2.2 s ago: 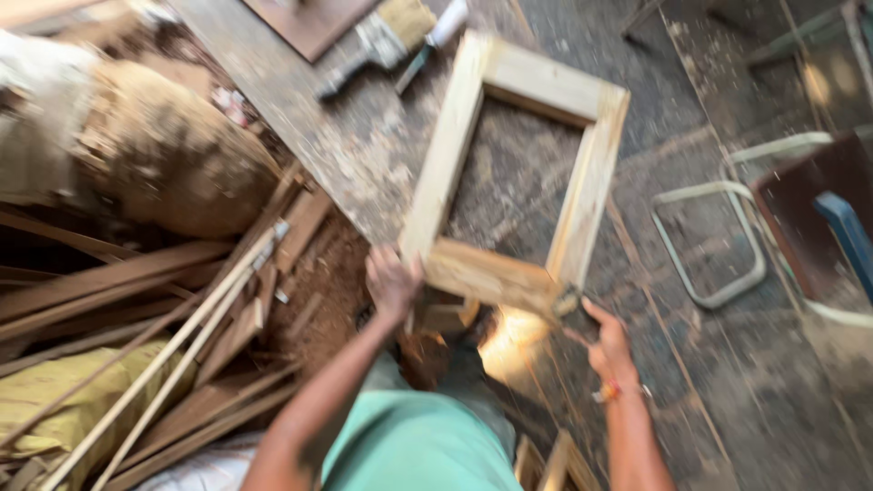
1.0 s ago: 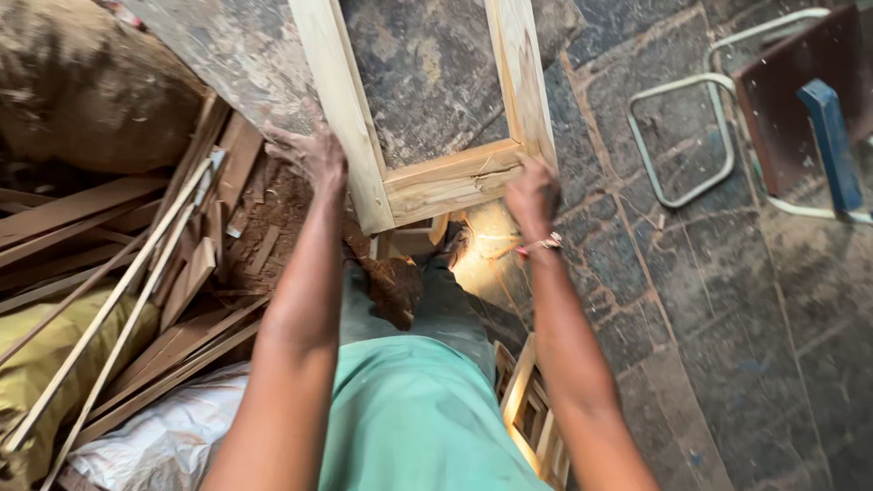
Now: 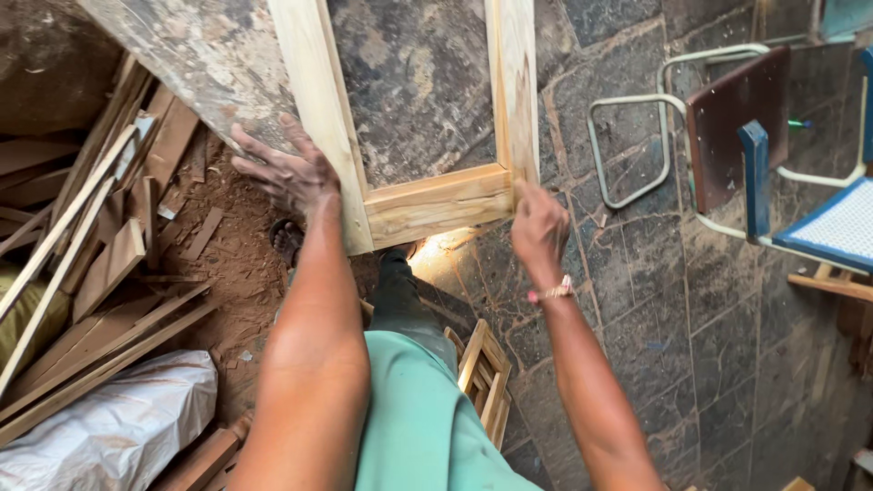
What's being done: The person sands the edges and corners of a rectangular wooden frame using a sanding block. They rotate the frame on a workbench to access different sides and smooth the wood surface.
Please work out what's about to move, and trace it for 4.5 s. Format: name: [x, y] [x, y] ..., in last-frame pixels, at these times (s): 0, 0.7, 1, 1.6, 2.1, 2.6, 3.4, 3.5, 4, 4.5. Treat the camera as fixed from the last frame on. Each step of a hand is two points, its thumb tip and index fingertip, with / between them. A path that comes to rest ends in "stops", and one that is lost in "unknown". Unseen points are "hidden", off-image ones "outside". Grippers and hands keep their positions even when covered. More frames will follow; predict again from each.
rectangular wooden frame: [413, 102] [428, 55] [428, 55] [428, 55] [428, 55] [428, 55] [428, 55] [428, 55] [418, 120] [414, 106]
flat metal putty scraper: [522, 194] [395, 15] outside outside outside outside [528, 200] [515, 202] [482, 218] [464, 226]
left hand: [282, 119]/[227, 130] [223, 96]/[213, 120] [221, 79]/[233, 110] [224, 91]/[236, 120] [219, 86]/[228, 116] [222, 84]/[233, 114] [181, 80]/[174, 99] [224, 98]/[183, 114] [297, 126]/[243, 144] [300, 129]/[247, 149]
right hand: [514, 205]/[502, 195] [403, 17]/outside outside outside outside outside [528, 202]/[525, 182] [522, 206]/[508, 185] [488, 212]/[475, 196] [486, 240]/[472, 212]

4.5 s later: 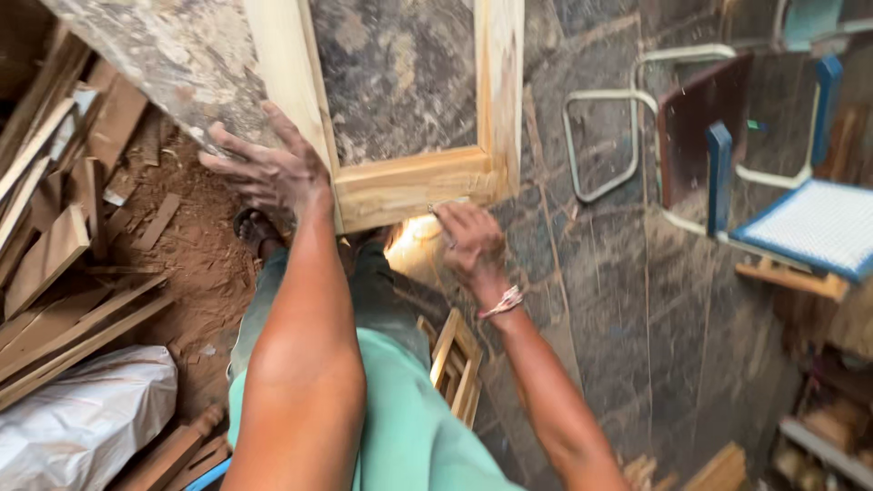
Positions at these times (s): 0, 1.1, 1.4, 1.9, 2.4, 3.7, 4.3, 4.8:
rectangular wooden frame: [393, 93] [393, 100] [394, 102] [386, 99] [385, 103] stops
flat metal putty scraper: [443, 222] [463, 220] [457, 211] [472, 211] [482, 211] [520, 191] [413, 225] [461, 217]
right hand: [465, 237]/[452, 208] [467, 214]/[450, 200] [464, 225]/[446, 196] [470, 213]/[457, 196] [492, 215]/[475, 193] [528, 198]/[517, 179] [430, 232]/[417, 209] [467, 223]/[456, 198]

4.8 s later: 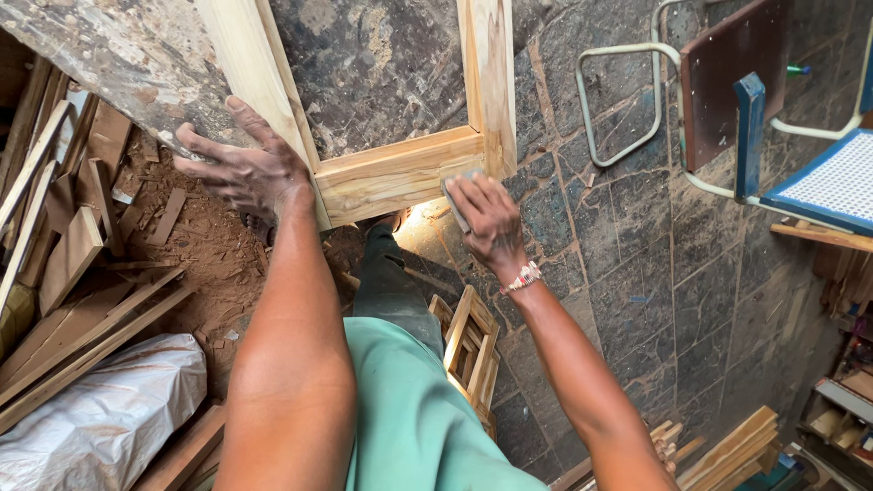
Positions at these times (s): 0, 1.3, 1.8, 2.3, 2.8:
rectangular wooden frame: [368, 89] [369, 84] [368, 90] [383, 97] [388, 95]
flat metal putty scraper: [457, 199] [472, 206] [509, 195] [513, 172] [535, 164]
right hand: [464, 205]/[450, 180] [482, 213]/[468, 196] [529, 198]/[501, 179] [525, 180]/[502, 176] [548, 161]/[520, 155]

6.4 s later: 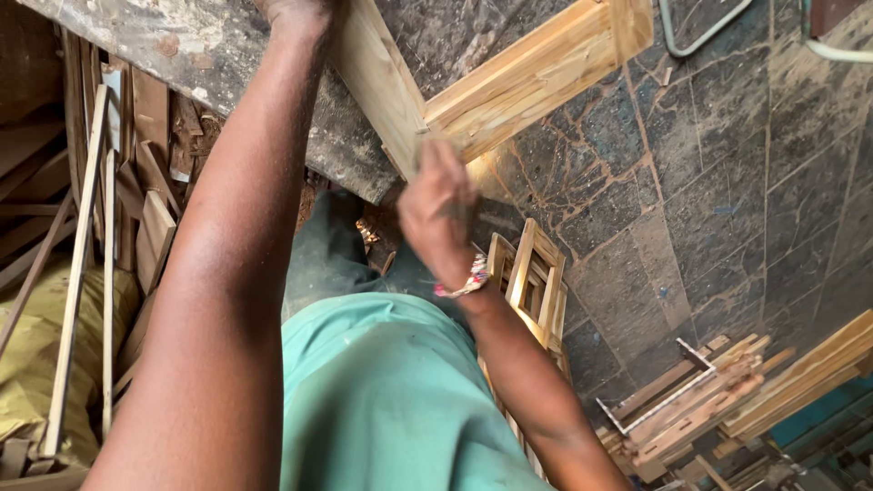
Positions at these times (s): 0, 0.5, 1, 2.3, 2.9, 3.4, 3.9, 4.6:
rectangular wooden frame: hidden hidden outside outside [281, 23] [298, 24] [298, 25] [312, 31]
flat metal putty scraper: [431, 150] [488, 148] [489, 207] [664, 85] outside outside outside outside
right hand: [440, 175]/[435, 152] [460, 157]/[453, 135] [485, 214]/[482, 193] [665, 93]/[662, 52] outside outside outside outside

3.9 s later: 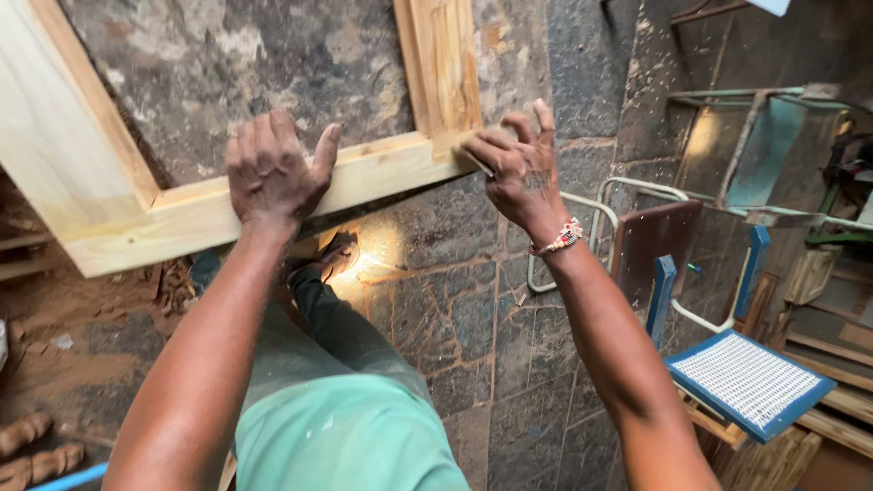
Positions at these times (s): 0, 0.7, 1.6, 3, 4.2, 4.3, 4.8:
rectangular wooden frame: [245, 102] [254, 113] [251, 108] [256, 118] stops
flat metal putty scraper: [476, 157] [470, 150] [465, 179] [464, 177] [468, 179] [465, 173] [451, 175]
left hand: [335, 129]/[284, 138] [334, 129]/[285, 130] [334, 127]/[285, 128] [336, 128]/[283, 124] stops
right hand: [478, 153]/[460, 150] [482, 148]/[463, 148] [471, 172]/[451, 160] [464, 172]/[447, 162] [480, 174]/[454, 161] [476, 167]/[451, 153] [467, 176]/[442, 155]

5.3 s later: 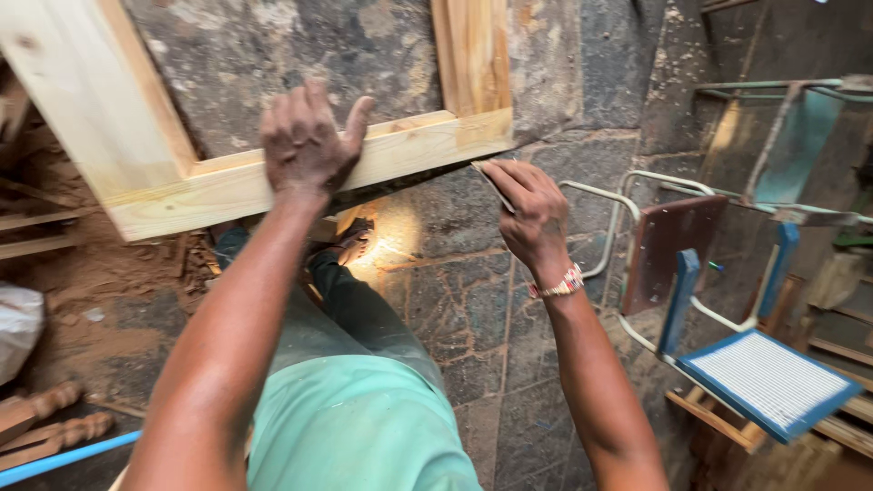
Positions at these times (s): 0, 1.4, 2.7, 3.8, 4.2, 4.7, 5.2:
rectangular wooden frame: [286, 85] [284, 23] [389, 33] stops
flat metal putty scraper: [494, 187] [384, 305] [515, 140] [431, 168] [433, 201] [413, 221] [418, 192]
left hand: [368, 103]/[321, 108] [99, 87]/[65, 52] [286, 117]/[265, 100] [402, 197]/[416, 176] [383, 219]/[410, 206] [387, 223]/[398, 201] [391, 202]/[402, 188]
right hand: [512, 192]/[487, 166] [386, 311]/[404, 277] [527, 139]/[526, 118] [518, 175]/[516, 140] [493, 188]/[470, 192] [491, 193]/[475, 188] [490, 174]/[475, 137]

